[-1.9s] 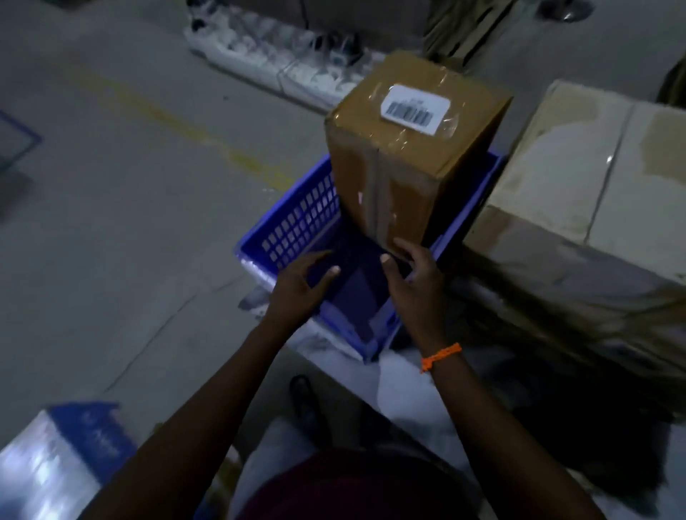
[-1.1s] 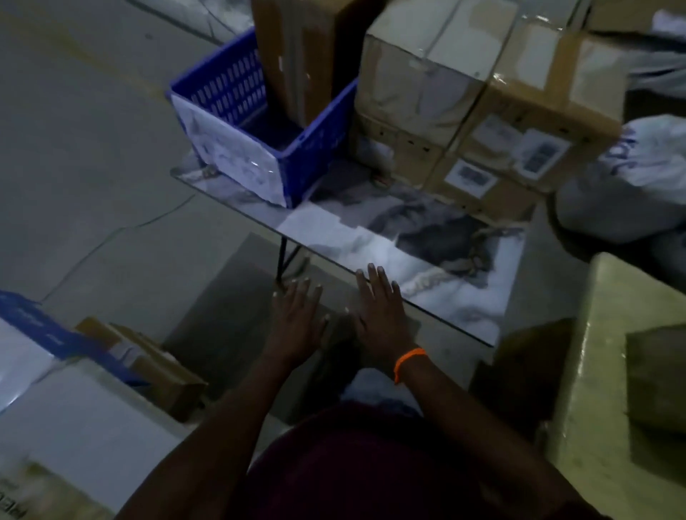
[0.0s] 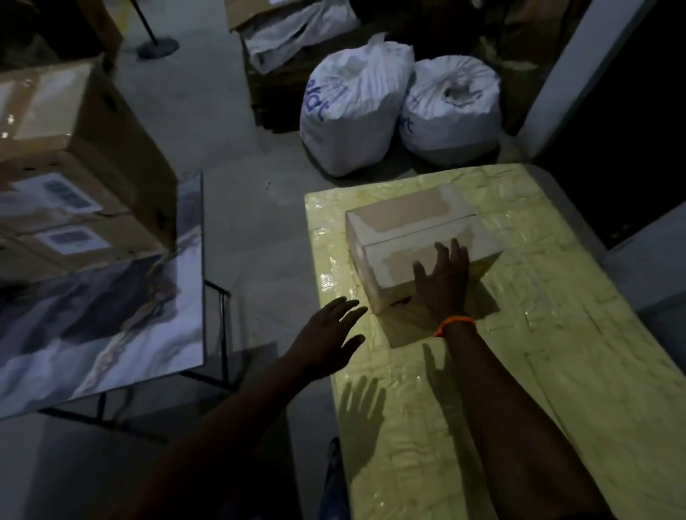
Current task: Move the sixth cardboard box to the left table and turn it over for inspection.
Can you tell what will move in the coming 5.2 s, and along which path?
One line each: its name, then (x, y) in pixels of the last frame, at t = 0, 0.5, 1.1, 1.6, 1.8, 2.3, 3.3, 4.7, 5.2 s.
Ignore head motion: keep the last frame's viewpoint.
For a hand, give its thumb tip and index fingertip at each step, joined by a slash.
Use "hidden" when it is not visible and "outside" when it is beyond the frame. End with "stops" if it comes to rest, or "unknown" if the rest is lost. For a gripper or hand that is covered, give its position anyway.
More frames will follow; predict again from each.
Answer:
pale PICO cardboard box with torn side: (420, 249) (411, 258) (350, 271) (244, 282) (188, 308) (183, 329) (151, 378) (108, 320) (106, 331)
left hand: (363, 338)/(361, 311) (397, 295)/(385, 277) (313, 321)/(307, 305) (48, 387)/(48, 371) outside outside outside outside outside
right hand: (416, 268)/(439, 251) (453, 255)/(501, 244) (408, 275)/(443, 248) (215, 317)/(255, 277) (100, 352)/(151, 305) (91, 305)/(96, 275) (25, 276)/(52, 282) outside/(9, 248) (40, 269)/(18, 264)

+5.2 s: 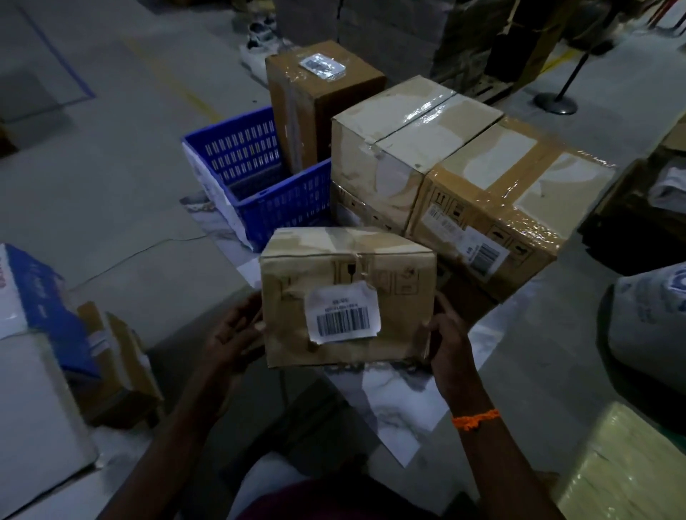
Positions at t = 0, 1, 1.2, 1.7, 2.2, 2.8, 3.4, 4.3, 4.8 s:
pale PICO cardboard box with torn side: (347, 297) (360, 330) (359, 323) (353, 269) (368, 290) (371, 294) (329, 282) (297, 298) (319, 303)
left hand: (270, 317)/(267, 291) (308, 319)/(307, 325) (318, 309)/(311, 310) (303, 333)/(296, 306) (317, 349)/(312, 325) (326, 329)/(296, 265) (279, 313)/(288, 270) (195, 270)/(225, 275) (240, 273)/(252, 271)
right hand: (428, 317)/(415, 290) (413, 329)/(410, 329) (399, 313)/(399, 305) (443, 289)/(423, 282) (451, 316)/(436, 313) (451, 327)/(435, 320) (418, 313)/(414, 312) (388, 295)/(396, 285) (400, 309)/(412, 301)

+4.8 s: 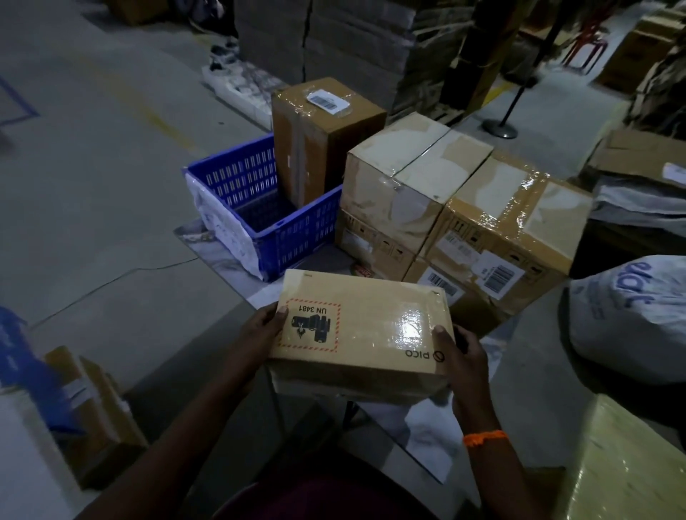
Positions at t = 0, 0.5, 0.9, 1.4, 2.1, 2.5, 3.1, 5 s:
pale PICO cardboard box with torn side: (361, 332) (364, 321) (369, 346) (364, 358) (383, 312) (389, 336) (403, 334) hidden
left hand: (283, 309)/(289, 305) (286, 277)/(285, 283) (286, 319)/(291, 333) (307, 329)/(301, 324) (281, 289)/(296, 293) (311, 335)/(306, 334) (319, 341)/(316, 342) unknown
right hand: (438, 332)/(445, 323) (453, 308)/(449, 308) (464, 361)/(449, 385) (429, 365)/(439, 357) (455, 356)/(460, 337) (482, 363)/(467, 363) (507, 360)/(492, 350) unknown

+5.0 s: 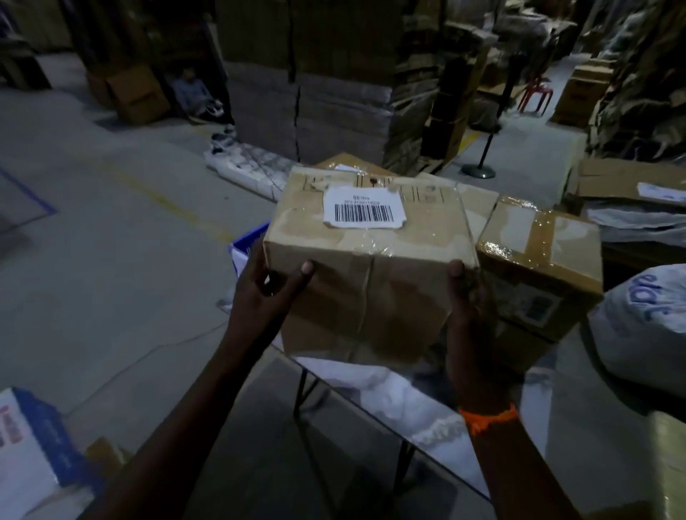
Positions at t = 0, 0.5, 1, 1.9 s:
pale PICO cardboard box with torn side: hidden hidden (301, 183) (300, 217)

